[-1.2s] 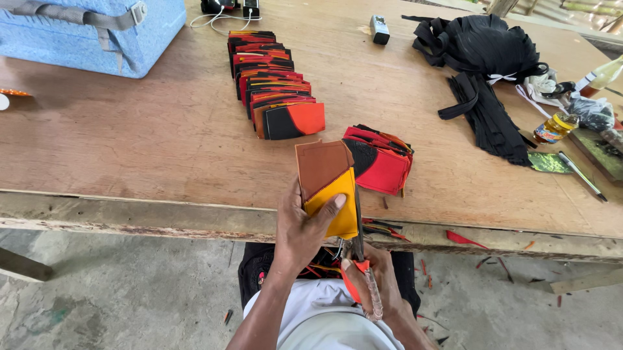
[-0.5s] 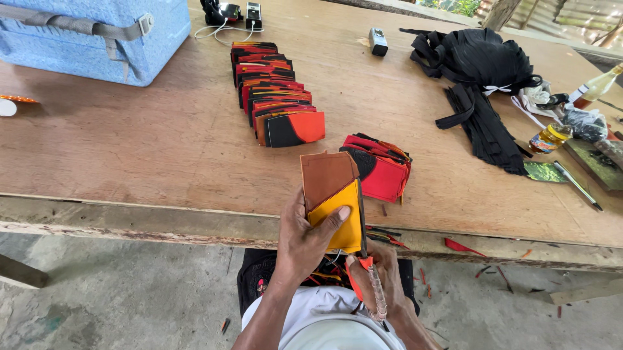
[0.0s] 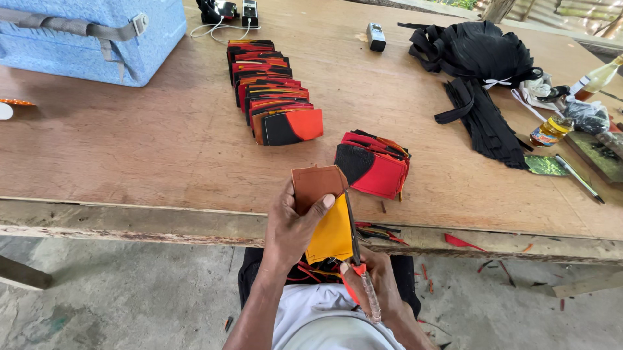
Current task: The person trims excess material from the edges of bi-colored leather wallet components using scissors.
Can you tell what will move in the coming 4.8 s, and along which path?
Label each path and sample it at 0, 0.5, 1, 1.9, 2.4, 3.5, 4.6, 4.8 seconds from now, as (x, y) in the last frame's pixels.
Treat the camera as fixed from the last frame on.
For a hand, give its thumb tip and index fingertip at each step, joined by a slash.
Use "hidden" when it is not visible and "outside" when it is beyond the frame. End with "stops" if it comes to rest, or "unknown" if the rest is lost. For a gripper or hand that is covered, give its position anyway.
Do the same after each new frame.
yellow and brown leather wallet piece: (324, 212) (331, 220) (332, 226) (299, 155) (298, 193) (306, 197) (312, 208) (312, 208)
orange-handled scissors: (358, 264) (364, 254) (364, 261) (376, 249) (359, 260) (360, 252) (365, 247) (366, 246)
left hand: (332, 197)/(325, 176) (338, 204)/(331, 183) (341, 207)/(333, 190) (298, 194)/(283, 172) (326, 204)/(314, 184) (338, 203)/(328, 188) (344, 213)/(337, 198) (346, 212)/(337, 196)
right hand: (345, 266)/(338, 259) (342, 253)/(342, 244) (341, 262)/(341, 261) (362, 256)/(366, 263) (344, 266)/(352, 265) (347, 259)/(350, 259) (348, 247)/(355, 253) (350, 249)/(357, 257)

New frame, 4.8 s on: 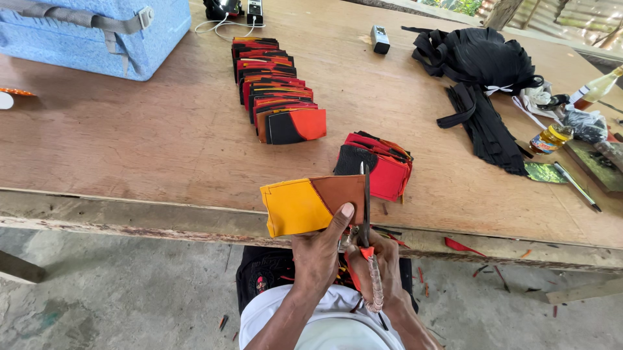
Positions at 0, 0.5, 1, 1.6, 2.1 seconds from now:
yellow and brown leather wallet piece: (314, 205) (310, 183) (324, 180) stops
orange-handled scissors: (366, 245) (366, 258) (366, 263) stops
left hand: (348, 210)/(339, 194) (340, 203)/(336, 191) (344, 213)/(344, 209) stops
right hand: (350, 248)/(356, 255) (349, 265)/(353, 271) (350, 271)/(358, 266) (351, 269)/(357, 272) (351, 269)/(359, 272)

